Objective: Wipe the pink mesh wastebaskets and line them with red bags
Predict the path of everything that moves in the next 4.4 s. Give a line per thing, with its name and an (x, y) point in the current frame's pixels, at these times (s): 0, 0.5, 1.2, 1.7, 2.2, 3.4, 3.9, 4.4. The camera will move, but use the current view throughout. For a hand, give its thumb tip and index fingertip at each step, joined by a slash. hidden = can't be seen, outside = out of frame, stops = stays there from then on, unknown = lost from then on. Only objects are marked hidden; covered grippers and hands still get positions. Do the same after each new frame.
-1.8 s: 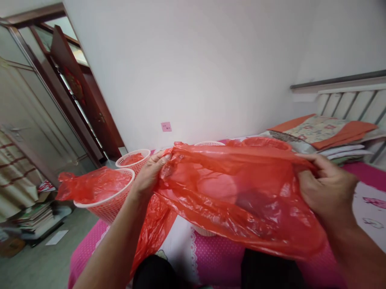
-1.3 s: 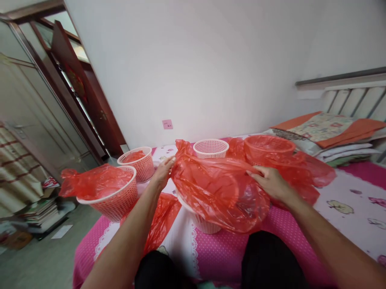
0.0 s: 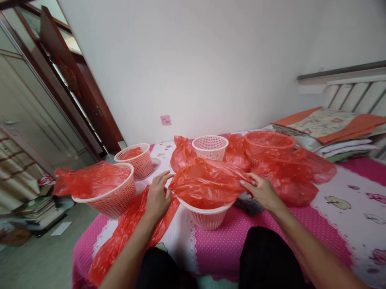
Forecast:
red plastic bag: (207, 183) (213, 184) (210, 195) (209, 190) (206, 188) (204, 191) (206, 188) (209, 191)
pink mesh wastebasket: (207, 205) (207, 205) (207, 205) (207, 205) (207, 205) (207, 205) (207, 194) (211, 190)
left hand: (168, 189)/(176, 176) (183, 193)/(187, 194) (176, 219)/(180, 213) (180, 198)/(174, 195) (175, 197)/(170, 193) (171, 180)/(170, 186) (177, 171)/(177, 177) (185, 162)/(188, 170)
right hand: (239, 181)/(239, 178) (247, 181)/(245, 180) (246, 204)/(247, 202) (249, 199)/(252, 199) unknown

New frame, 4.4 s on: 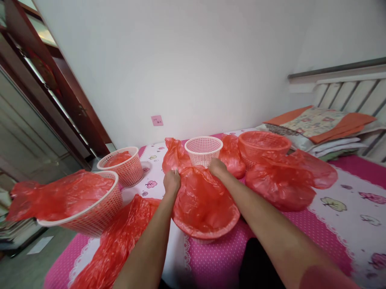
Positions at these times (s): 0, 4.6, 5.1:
red plastic bag: (204, 201) (200, 207) (200, 210)
right hand: (207, 165)/(207, 167) (231, 202)/(224, 178) (231, 204)/(226, 179)

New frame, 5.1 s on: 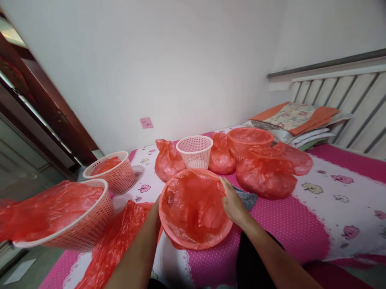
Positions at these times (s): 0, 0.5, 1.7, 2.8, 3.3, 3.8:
right hand: (224, 199)/(218, 176) (223, 196)/(216, 175) (223, 194)/(215, 175) (224, 178)/(218, 182) unknown

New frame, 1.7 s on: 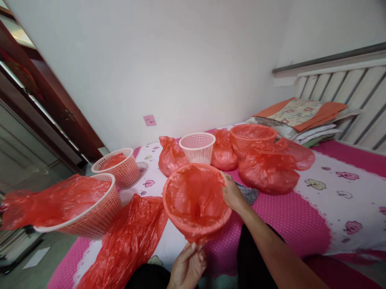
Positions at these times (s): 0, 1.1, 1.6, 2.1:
left hand: (199, 245)/(195, 245) (170, 203)/(169, 195) (169, 201)/(168, 197) (169, 216)/(169, 214)
right hand: (224, 188)/(217, 170) (225, 173)/(219, 177) unknown

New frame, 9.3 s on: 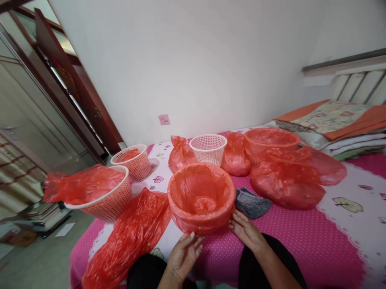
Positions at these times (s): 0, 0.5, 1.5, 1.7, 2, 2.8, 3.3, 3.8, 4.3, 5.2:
left hand: (195, 234)/(191, 234) (191, 231)/(188, 231) (172, 213)/(169, 213) (172, 208)/(169, 208) (175, 208)/(174, 206) (178, 220)/(177, 218) (180, 225)/(179, 222) (185, 228)/(184, 225) (187, 232)/(186, 230) (186, 226)/(185, 225)
right hand: (232, 214)/(231, 210) (233, 211)/(233, 208) (235, 210)/(236, 208) (235, 210)/(235, 208) (235, 210)/(236, 209) (234, 210)/(236, 209) (233, 212)/(234, 209) (231, 215)/(232, 214) (234, 210)/(235, 208) (235, 206)/(236, 207)

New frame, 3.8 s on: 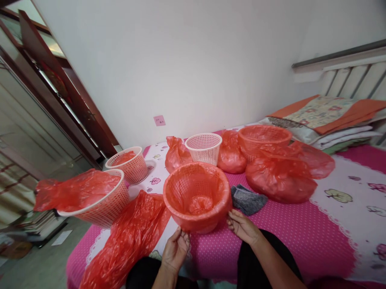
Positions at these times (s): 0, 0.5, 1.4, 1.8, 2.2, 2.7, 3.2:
left hand: (183, 228)/(181, 225) (185, 232)/(183, 230) (183, 227)/(182, 225) (192, 229)/(191, 228) (184, 227)/(186, 227) (172, 229)/(167, 227) (204, 235)/(203, 231)
right hand: (227, 213)/(229, 212) (230, 207)/(231, 205) (231, 204)/(232, 204) (232, 205)/(234, 206) (233, 203)/(234, 204) (230, 206)/(232, 206) (227, 212)/(227, 210)

